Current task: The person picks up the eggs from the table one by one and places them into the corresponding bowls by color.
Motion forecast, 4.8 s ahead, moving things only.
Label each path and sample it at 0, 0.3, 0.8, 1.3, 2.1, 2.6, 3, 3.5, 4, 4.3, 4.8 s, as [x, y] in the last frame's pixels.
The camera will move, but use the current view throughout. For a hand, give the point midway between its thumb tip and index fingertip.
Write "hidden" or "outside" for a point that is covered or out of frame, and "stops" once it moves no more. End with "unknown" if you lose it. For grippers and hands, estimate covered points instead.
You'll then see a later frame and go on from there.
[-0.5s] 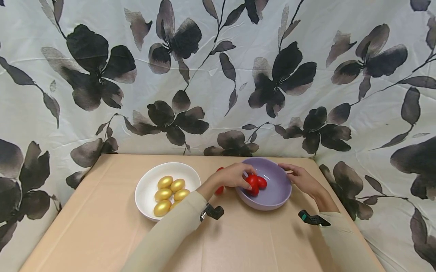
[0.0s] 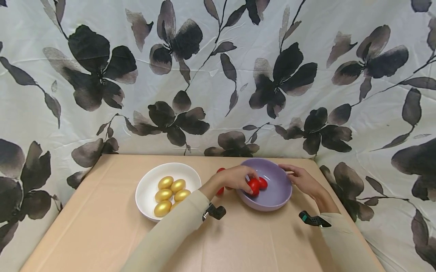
red egg: [253, 185] [254, 189] [268, 187] stops
left hand: [255, 188] [256, 193] [254, 191] [242, 169] [227, 165] [225, 166] [223, 168] [221, 172] [222, 172] [221, 172] [220, 169]

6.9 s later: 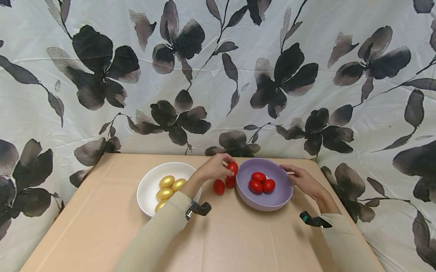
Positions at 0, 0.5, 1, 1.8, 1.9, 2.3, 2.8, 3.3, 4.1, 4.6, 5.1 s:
red egg: [232, 168] [236, 171] [240, 173] [245, 177] [245, 177] [249, 179] [252, 183] [255, 187] [257, 192] [268, 194] [268, 194]
left hand: [233, 169] [238, 170] [242, 173] [247, 176] [248, 177] [251, 179] [255, 183] [258, 189] [260, 194] [255, 187] [241, 173]

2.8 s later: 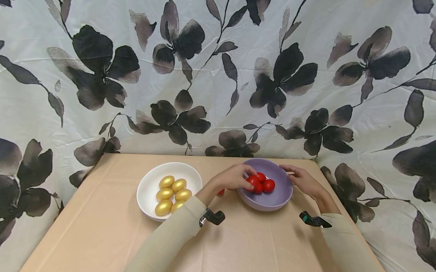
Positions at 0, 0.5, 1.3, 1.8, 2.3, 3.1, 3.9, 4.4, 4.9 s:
red egg: [252, 182] [255, 186] [257, 191] [267, 193] stops
left hand: [255, 183] [258, 189] [260, 194] [255, 187] [240, 173] [232, 173] [232, 176] [232, 179] [233, 180]

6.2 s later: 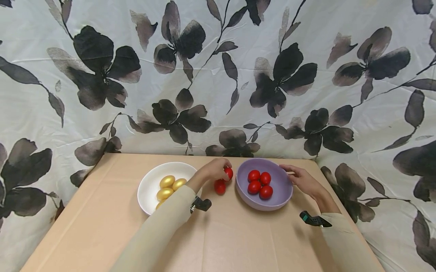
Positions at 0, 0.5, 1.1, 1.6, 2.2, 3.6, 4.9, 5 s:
red egg: [228, 174] [228, 172] [231, 170] [236, 170] [244, 174] [253, 182] [262, 192] [262, 192]
left hand: [228, 173] [228, 172] [231, 170] [238, 170] [247, 174] [255, 184] [250, 180] [246, 176]

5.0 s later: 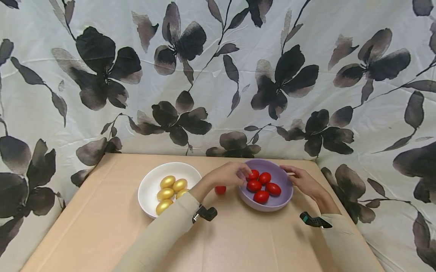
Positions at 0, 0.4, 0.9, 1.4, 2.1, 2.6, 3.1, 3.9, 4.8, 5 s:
red egg: [220, 188] [220, 188] [220, 188] [220, 188] [222, 187] [223, 185] [225, 178] [231, 176] [242, 179] [243, 180]
left hand: [247, 181] [236, 176] [231, 178] [227, 183] [224, 186] [224, 186] [227, 178] [232, 174] [245, 180] [246, 181]

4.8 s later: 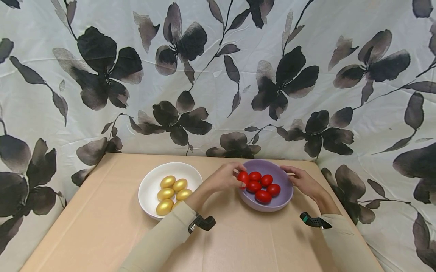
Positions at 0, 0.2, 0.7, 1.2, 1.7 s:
red egg: [243, 178] [244, 179] [248, 182] [253, 185] [253, 188]
left hand: [245, 179] [247, 180] [251, 182] [255, 186] [256, 190]

